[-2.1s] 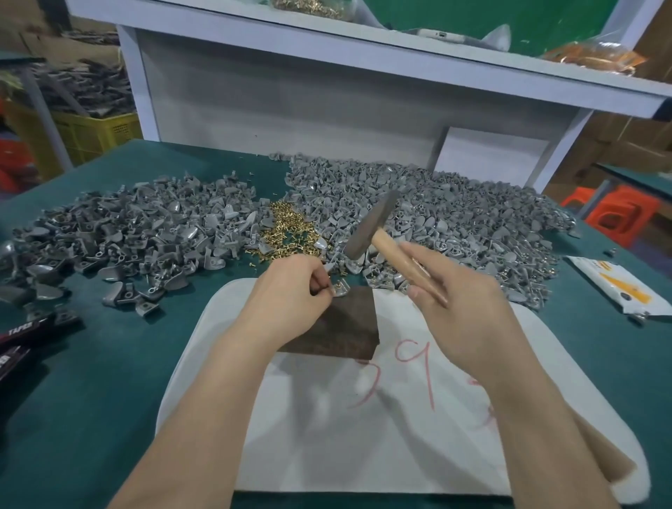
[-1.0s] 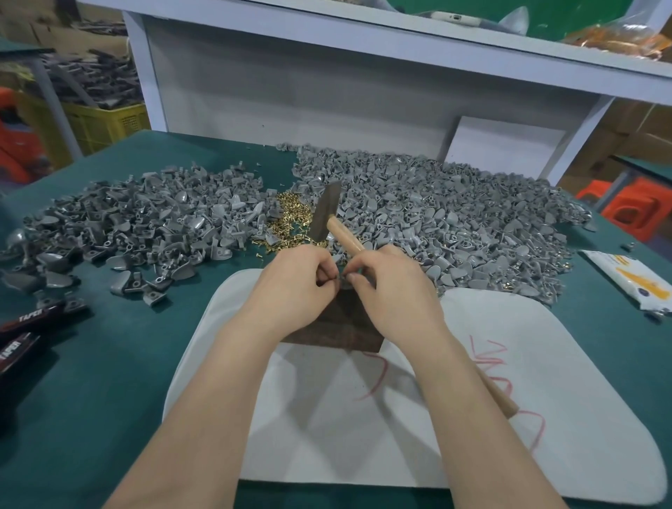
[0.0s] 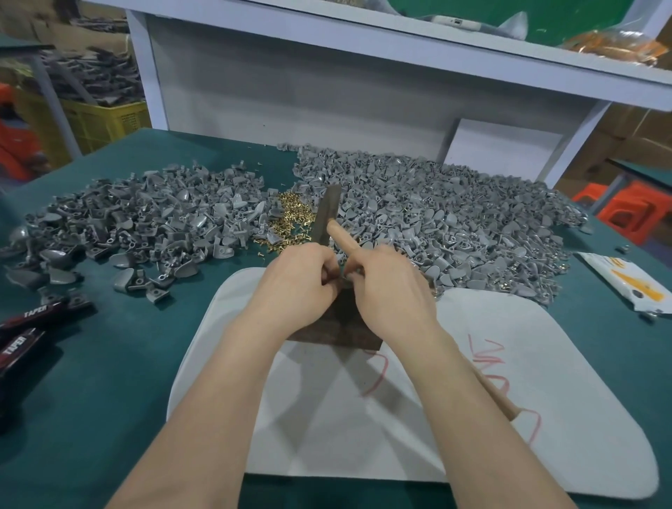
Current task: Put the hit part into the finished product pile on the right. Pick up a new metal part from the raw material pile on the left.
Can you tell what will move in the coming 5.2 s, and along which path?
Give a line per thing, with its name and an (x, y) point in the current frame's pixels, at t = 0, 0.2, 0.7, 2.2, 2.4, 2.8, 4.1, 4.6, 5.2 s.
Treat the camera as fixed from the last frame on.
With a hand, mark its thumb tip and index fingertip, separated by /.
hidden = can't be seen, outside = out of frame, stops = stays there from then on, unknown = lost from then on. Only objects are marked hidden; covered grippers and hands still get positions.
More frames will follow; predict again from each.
hammer with wooden handle: (344, 238) (359, 229) (389, 269) (400, 276) (375, 261) stops
small gray metal part: (343, 281) (345, 280) (341, 279) (343, 276) (349, 269) hidden hidden hidden hidden
small gray metal part: hidden hidden hidden hidden hidden hidden (246, 204) (241, 204) (345, 272)
left hand: (344, 275)/(338, 278) (339, 275)/(337, 279) (334, 274)/(333, 279) (332, 265)/(336, 269) (338, 261)/(342, 262) (271, 207)/(273, 192) (228, 204)/(234, 204) (221, 210)/(224, 206) (338, 264)/(341, 267)
right hand: (353, 269)/(336, 250) (378, 265)/(356, 234) (407, 299)/(374, 263) (402, 292)/(406, 290) (379, 262)/(386, 242) (374, 188)/(402, 155) (287, 246)/(290, 241) (301, 234)/(294, 235) (370, 267)/(362, 259)

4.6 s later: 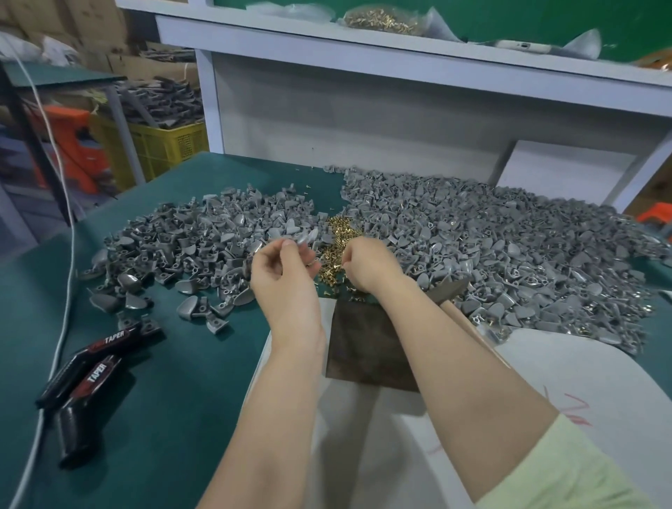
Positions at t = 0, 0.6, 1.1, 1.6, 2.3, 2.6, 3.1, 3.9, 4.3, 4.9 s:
small gray metal part: (306, 238) (409, 311) (416, 312) (415, 320) (404, 317) (405, 317) (400, 317) (405, 318) stops
left hand: (285, 243)/(290, 240) (400, 301)/(405, 306) (417, 297)/(425, 291) (425, 289)/(432, 284) (401, 311)/(402, 312) (401, 313)/(404, 315) (400, 313)/(400, 314) (405, 313)/(402, 315) stops
right hand: (354, 262)/(346, 263) (434, 306)/(428, 299) (423, 298)/(427, 280) (429, 286)/(425, 285) (409, 309)/(407, 311) (408, 309)/(405, 311) (415, 298)/(403, 299) (408, 308)/(403, 308) (409, 310)/(401, 308) (409, 308)/(406, 313)

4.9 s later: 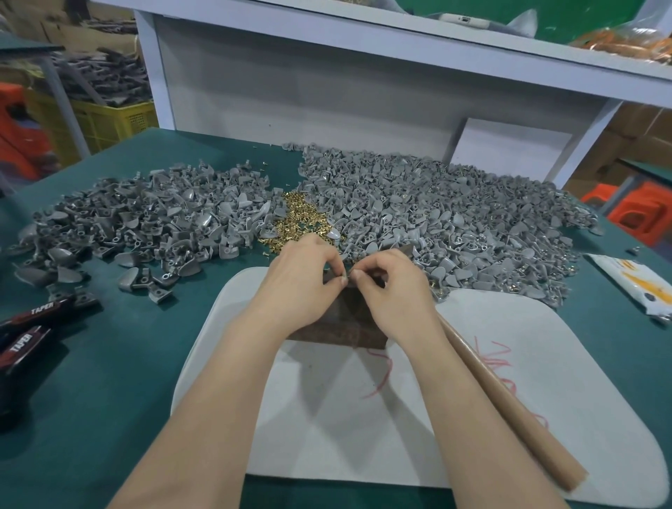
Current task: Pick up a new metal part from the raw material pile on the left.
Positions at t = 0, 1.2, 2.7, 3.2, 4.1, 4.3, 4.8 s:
hammer with wooden handle: (486, 378) (486, 378) (389, 262) (390, 274) (367, 251) stops
small gray metal part: hidden hidden hidden hidden (199, 215) (255, 203) (274, 199)
left hand: (350, 275)/(344, 277) (349, 277)/(343, 280) (340, 271)/(337, 281) (339, 261)/(340, 265) (210, 217)/(196, 200) (256, 209)/(247, 187) (267, 196)/(269, 198)
right hand: (353, 270)/(349, 274) (391, 258)/(383, 254) (397, 288)/(373, 241) (385, 268)/(389, 270) (257, 236)/(253, 246) (279, 199)/(269, 197) (307, 253)/(309, 249)

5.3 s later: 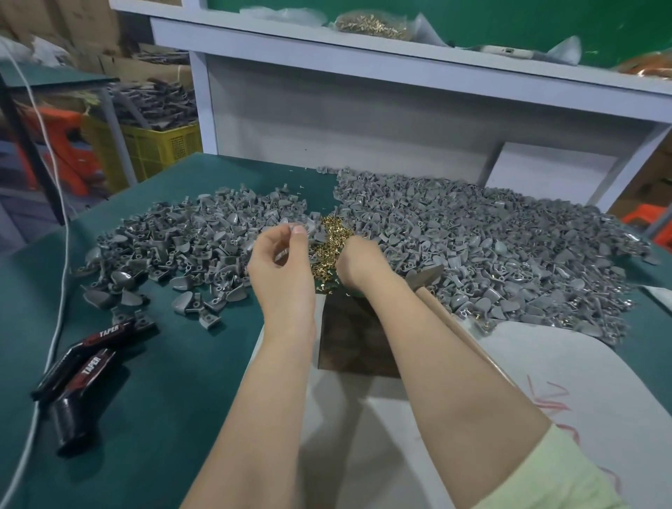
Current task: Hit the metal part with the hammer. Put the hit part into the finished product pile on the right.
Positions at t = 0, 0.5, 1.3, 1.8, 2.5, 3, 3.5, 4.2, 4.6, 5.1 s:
small gray metal part: (308, 228) (353, 243) (404, 306) (403, 314) (394, 311) (394, 311) (400, 311) (395, 311) stops
left hand: (297, 225)/(300, 226) (346, 238)/(350, 239) (401, 292)/(407, 287) (411, 278)/(415, 276) (398, 311)/(395, 313) stops
right hand: (347, 265)/(348, 265) (342, 260)/(348, 272) (407, 290)/(407, 274) (412, 279)/(409, 278) (401, 302)/(397, 304) (400, 300)/(396, 302) (412, 300)/(396, 301) (397, 304)/(395, 302) stops

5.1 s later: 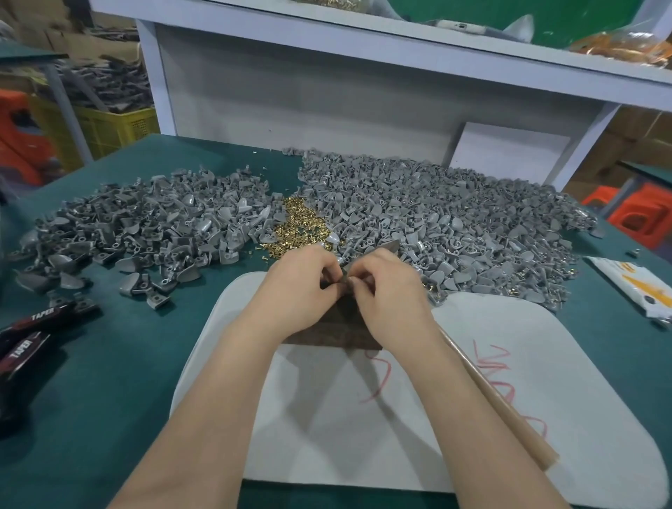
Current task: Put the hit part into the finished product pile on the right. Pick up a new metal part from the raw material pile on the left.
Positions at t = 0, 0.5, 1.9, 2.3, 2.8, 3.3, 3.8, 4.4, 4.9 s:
hammer with wooden handle: (384, 249) (393, 275) (391, 241) (382, 273) (360, 259) stops
small gray metal part: (344, 283) (350, 283) (339, 278) (341, 275) (399, 201) hidden hidden hidden hidden
small gray metal part: hidden hidden hidden hidden hidden hidden (303, 205) (259, 201) (276, 203)
left hand: (348, 280)/(342, 285) (345, 280)/(340, 284) (333, 278)/(332, 284) (332, 270)/(335, 276) (294, 215)/(295, 198) (209, 204)/(195, 189) (301, 211)/(306, 199) (240, 201)/(251, 202) (262, 204)/(271, 202)
right hand: (352, 276)/(348, 278) (401, 279)/(410, 301) (409, 265)/(399, 233) (387, 282)/(387, 281) (386, 204)/(392, 182) (218, 243)/(221, 248) (304, 199)/(294, 211) (295, 259)/(297, 253) (306, 242)/(309, 239)

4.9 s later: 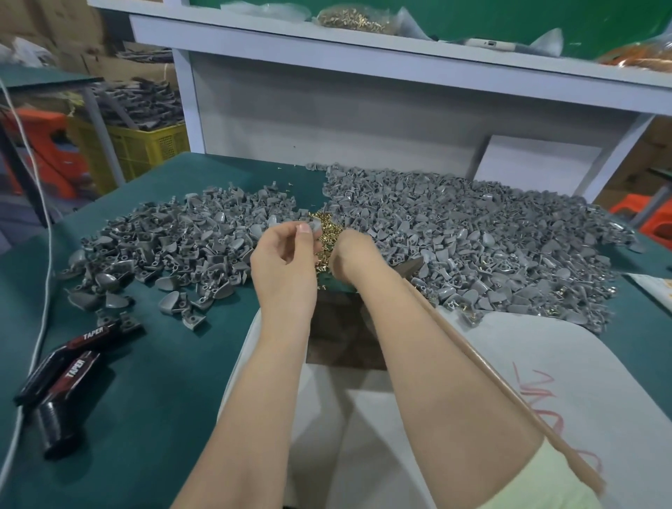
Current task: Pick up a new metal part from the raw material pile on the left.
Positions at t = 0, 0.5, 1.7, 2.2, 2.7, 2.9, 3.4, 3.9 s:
hammer with wooden handle: (415, 288) (415, 288) (415, 288) (415, 288) (451, 282) (466, 272) (451, 284) (438, 302)
small gray metal part: (314, 226) (388, 294) (377, 303) (385, 304) (389, 301) (369, 294) stops
left hand: (301, 226)/(310, 225) (383, 290)/(383, 290) (378, 297)/(380, 301) (377, 298)/(378, 303) (383, 303)/(381, 305) (365, 293)/(362, 294) (361, 294)/(358, 301) (360, 293)/(357, 298)
right hand: (337, 261)/(339, 256) (415, 285)/(410, 275) (384, 289)/(382, 292) (407, 280)/(401, 281) (445, 293)/(446, 281) (449, 283)/(441, 243) (436, 282)/(417, 243) (424, 292)/(398, 254)

